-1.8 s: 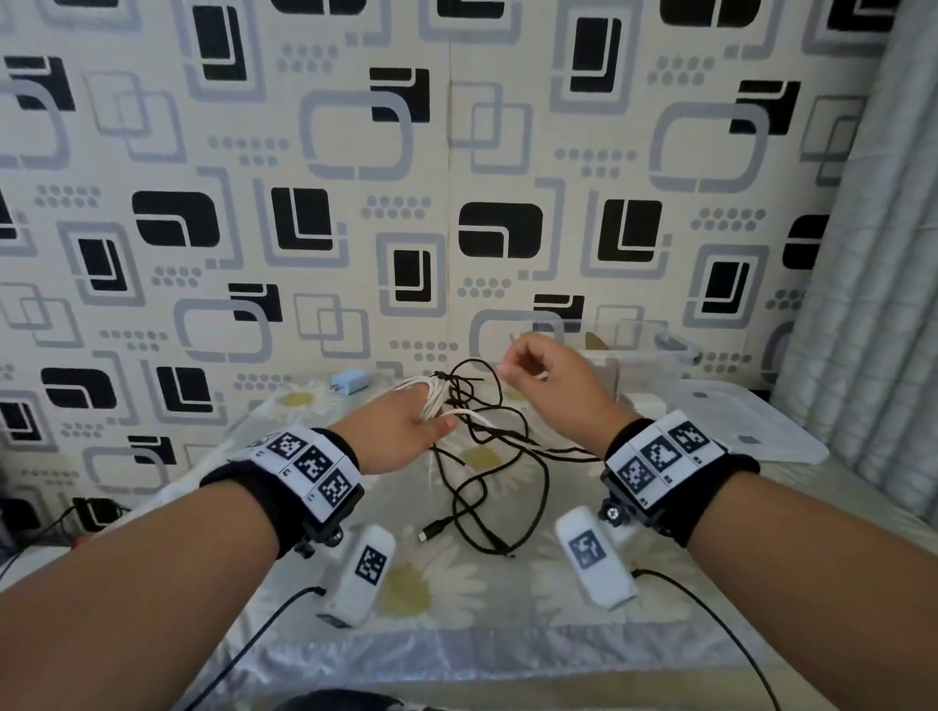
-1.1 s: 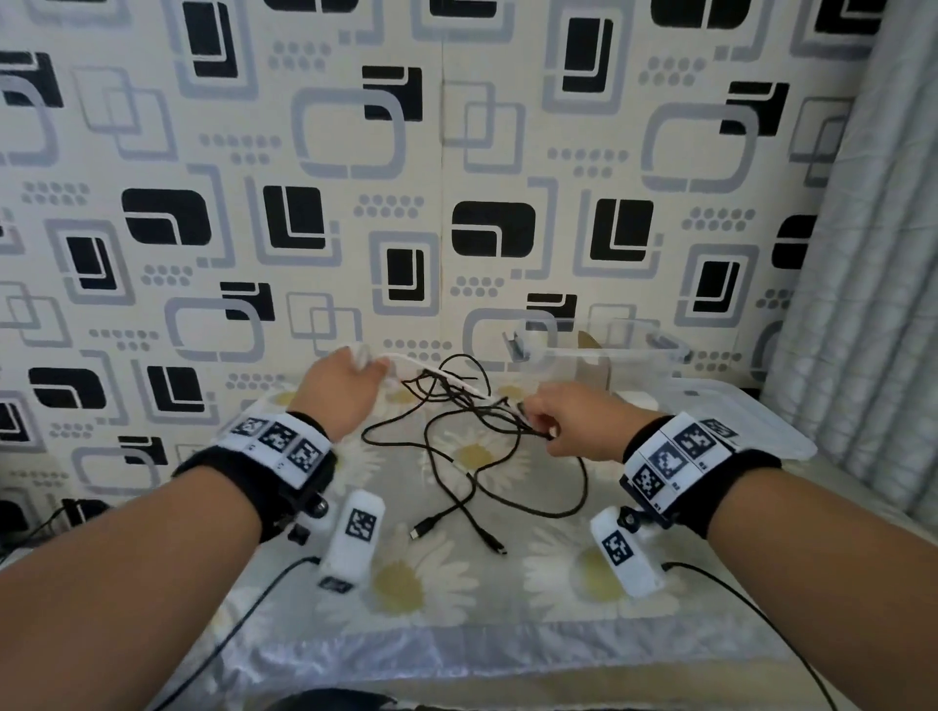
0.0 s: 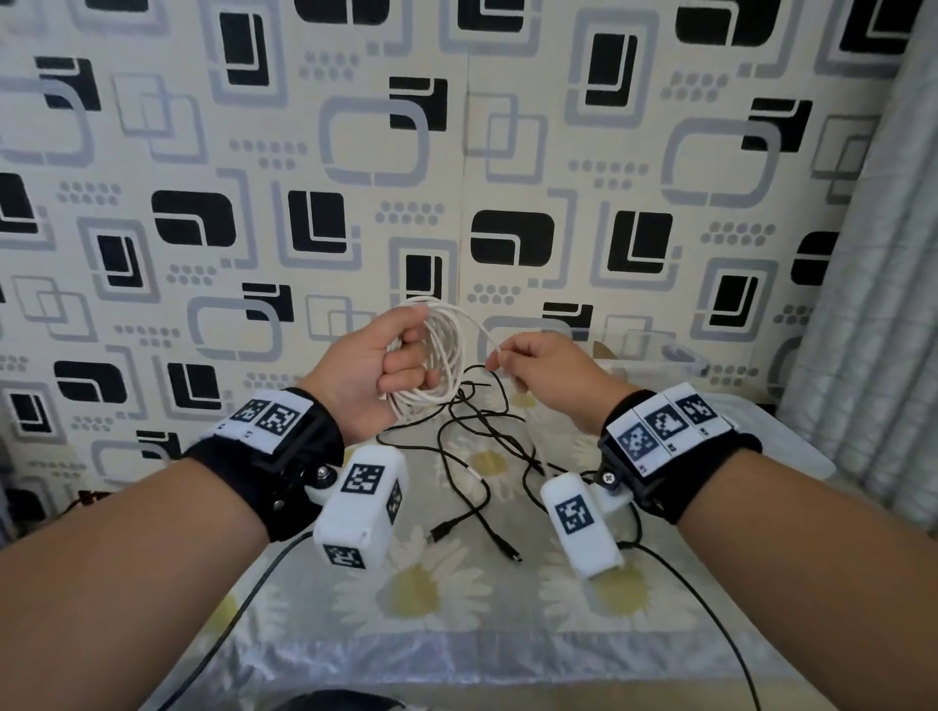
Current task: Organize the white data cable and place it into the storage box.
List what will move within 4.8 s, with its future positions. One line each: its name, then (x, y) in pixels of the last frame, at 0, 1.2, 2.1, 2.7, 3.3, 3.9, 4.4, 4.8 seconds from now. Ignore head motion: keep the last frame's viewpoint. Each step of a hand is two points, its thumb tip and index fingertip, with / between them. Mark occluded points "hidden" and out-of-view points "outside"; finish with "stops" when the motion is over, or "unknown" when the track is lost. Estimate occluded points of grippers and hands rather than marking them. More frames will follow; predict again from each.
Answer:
white data cable: (435, 356) (462, 317) (481, 366) (468, 353) (451, 341) (441, 340) (426, 340) (443, 351)
left hand: (427, 306)/(410, 335) (438, 276)/(456, 301) (462, 328)/(477, 350) (445, 320)/(458, 341) (429, 320)/(446, 335) (420, 321)/(433, 333) (395, 319)/(407, 324) (414, 328)/(430, 328)
right hand: (501, 350)/(484, 366) (471, 273)/(474, 312) (531, 291)/(518, 295) (488, 328)/(480, 336) (456, 346)/(460, 355) (451, 373)/(451, 371) (485, 336)/(484, 335) (507, 300)/(501, 303)

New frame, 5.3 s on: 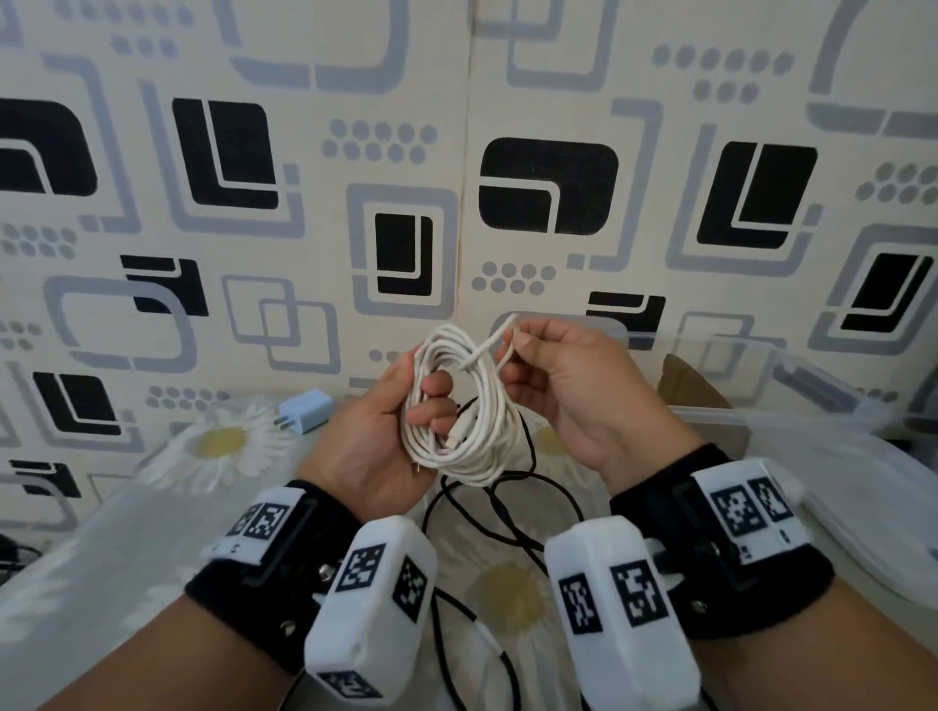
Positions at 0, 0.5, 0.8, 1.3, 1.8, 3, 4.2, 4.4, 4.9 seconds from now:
white data cable: (460, 405) (448, 399) (436, 388) (426, 383) (419, 386) (457, 367) (443, 389) (444, 383) (459, 368)
left hand: (409, 350)/(430, 366) (395, 343)/(410, 387) (373, 339)/(396, 377) (358, 340)/(390, 366) (355, 343)/(388, 363) (417, 355)/(443, 333) (402, 332)/(433, 352) (407, 336)/(448, 353) (388, 332)/(473, 345)
right hand: (507, 337)/(496, 334) (492, 371)/(481, 356) (487, 373)/(486, 360) (468, 391)/(466, 382) (464, 343)/(468, 376) (478, 335)/(475, 376) (450, 387)/(444, 332) (454, 373)/(456, 310) (474, 346)/(474, 301)

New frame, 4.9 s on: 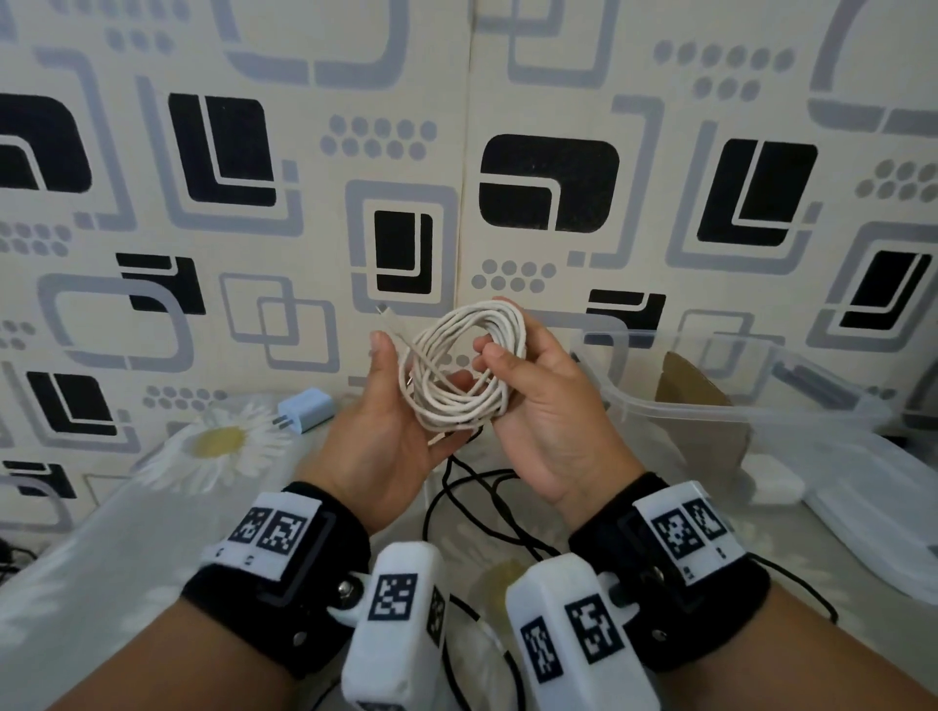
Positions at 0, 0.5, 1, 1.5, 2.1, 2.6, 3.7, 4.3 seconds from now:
white data cable: (460, 367) (455, 391) (459, 410) (455, 389) (444, 383) (441, 375) (656, 234) (676, 262)
left hand: (389, 330)/(474, 343) (414, 325)/(439, 345) (427, 349)/(427, 341) (425, 350)/(434, 337) (422, 350)/(424, 319) (415, 340)/(419, 313) (645, 170)/(625, 150) (657, 181)/(627, 180)
right hand: (476, 344)/(476, 298) (448, 365)/(456, 315) (474, 340)/(464, 345) (469, 343)/(477, 308) (470, 367)/(463, 334) (455, 353)/(475, 303) (667, 224)/(653, 187) (686, 246)/(703, 251)

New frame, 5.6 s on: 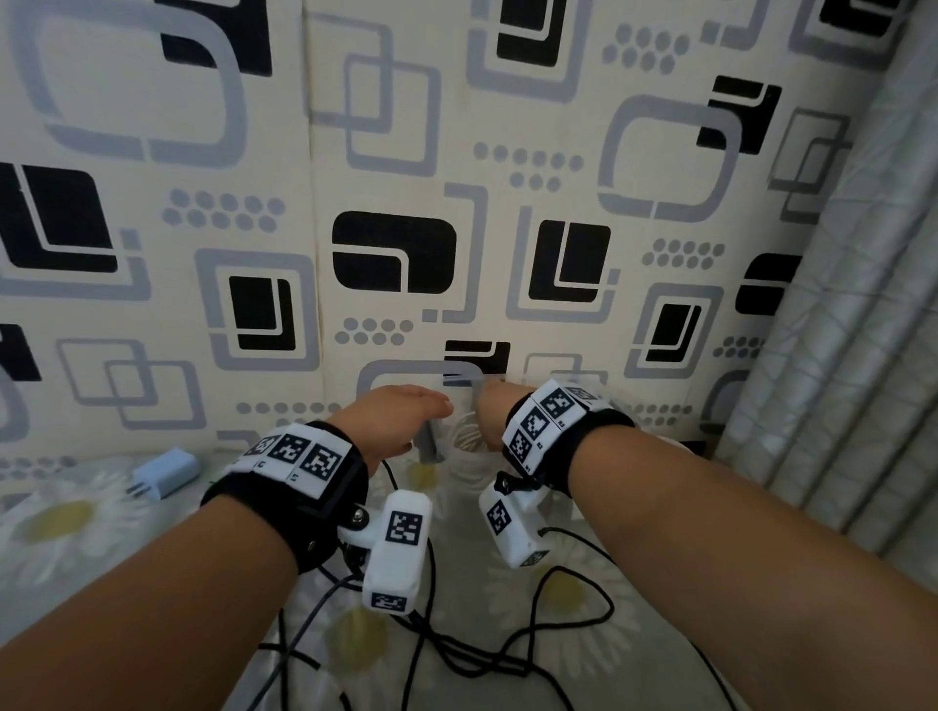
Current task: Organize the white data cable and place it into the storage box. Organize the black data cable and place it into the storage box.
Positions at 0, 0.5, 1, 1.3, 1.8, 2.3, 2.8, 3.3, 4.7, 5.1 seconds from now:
white data cable: (467, 444) (474, 476) (476, 486) stops
black data cable: (454, 642) (454, 642) (454, 642) (454, 642) (454, 642) (330, 581) (331, 549) (334, 512) (344, 491) (299, 492)
left hand: (450, 399)/(454, 396) (449, 399)/(455, 397) (435, 383)/(439, 377) (402, 371)/(401, 367) (319, 431)/(320, 428) (290, 534)/(286, 505) (267, 461)/(254, 487) (233, 436)/(184, 482) (238, 436)/(214, 441) (281, 450)/(242, 472)
right hand: (494, 434)/(497, 410) (492, 441)/(487, 422) (472, 421)/(471, 416) (432, 375)/(430, 385) (364, 434)/(367, 450) (327, 552)/(339, 540) (341, 486)/(345, 496) (444, 416)/(420, 436) (476, 364)/(457, 329) (365, 385)/(344, 330)

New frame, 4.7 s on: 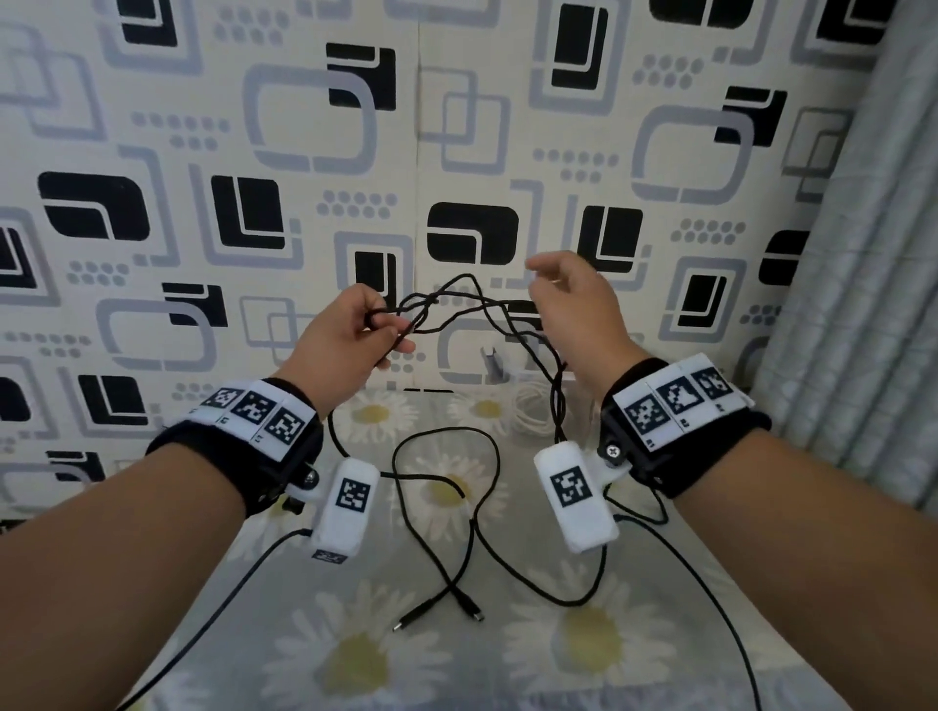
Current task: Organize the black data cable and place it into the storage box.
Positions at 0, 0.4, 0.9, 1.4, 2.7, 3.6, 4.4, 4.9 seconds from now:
black data cable: (466, 325) (447, 315) (492, 303) (560, 360) (425, 436) (491, 406) (484, 434) (500, 444)
left hand: (388, 326)/(382, 319) (417, 329)/(402, 331) (408, 318)/(415, 285) (453, 510)/(473, 497) (413, 281)/(401, 280) (310, 360)/(292, 408) (425, 400)/(440, 397) (485, 470)/(484, 469)
right hand: (536, 278)/(525, 258) (468, 290)/(454, 260) (529, 269)/(529, 276) (582, 252)/(579, 262) (414, 297)/(407, 328) (682, 281)/(660, 278) (583, 227)/(561, 259) (579, 270)/(568, 297)

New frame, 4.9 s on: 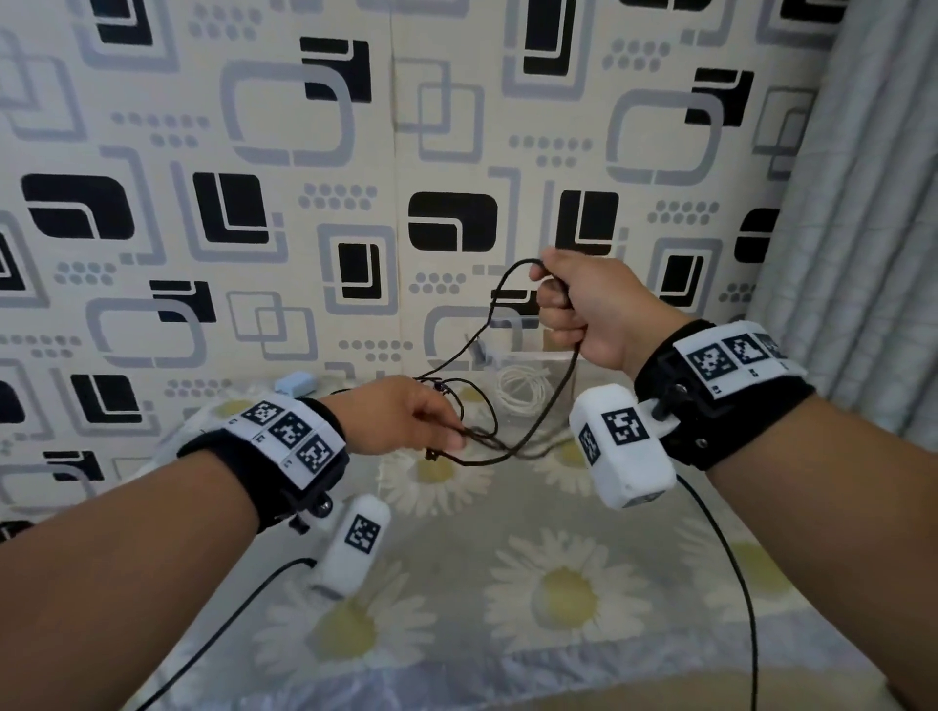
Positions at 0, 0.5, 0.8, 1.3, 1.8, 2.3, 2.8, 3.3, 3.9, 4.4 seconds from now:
black data cable: (476, 418) (461, 402) (472, 415) (456, 431) (443, 445) (458, 374) (448, 416) (435, 415) (434, 414) (432, 425)
left hand: (464, 444)/(465, 443) (417, 431)/(416, 419) (473, 477)/(483, 458) (434, 414)/(457, 423) (408, 513)/(454, 506) (413, 364)/(421, 364) (410, 462)/(442, 437) (310, 491)/(284, 486) (340, 360)/(372, 386) (397, 317)/(422, 320)
right hand: (548, 249)/(538, 275) (578, 247)/(566, 275) (559, 191)/(528, 211) (516, 191)/(484, 198) (470, 307)/(440, 314) (503, 265)/(472, 285) (576, 195)/(545, 212) (563, 231)/(536, 250) (508, 350)/(486, 332) (470, 412)/(436, 343)

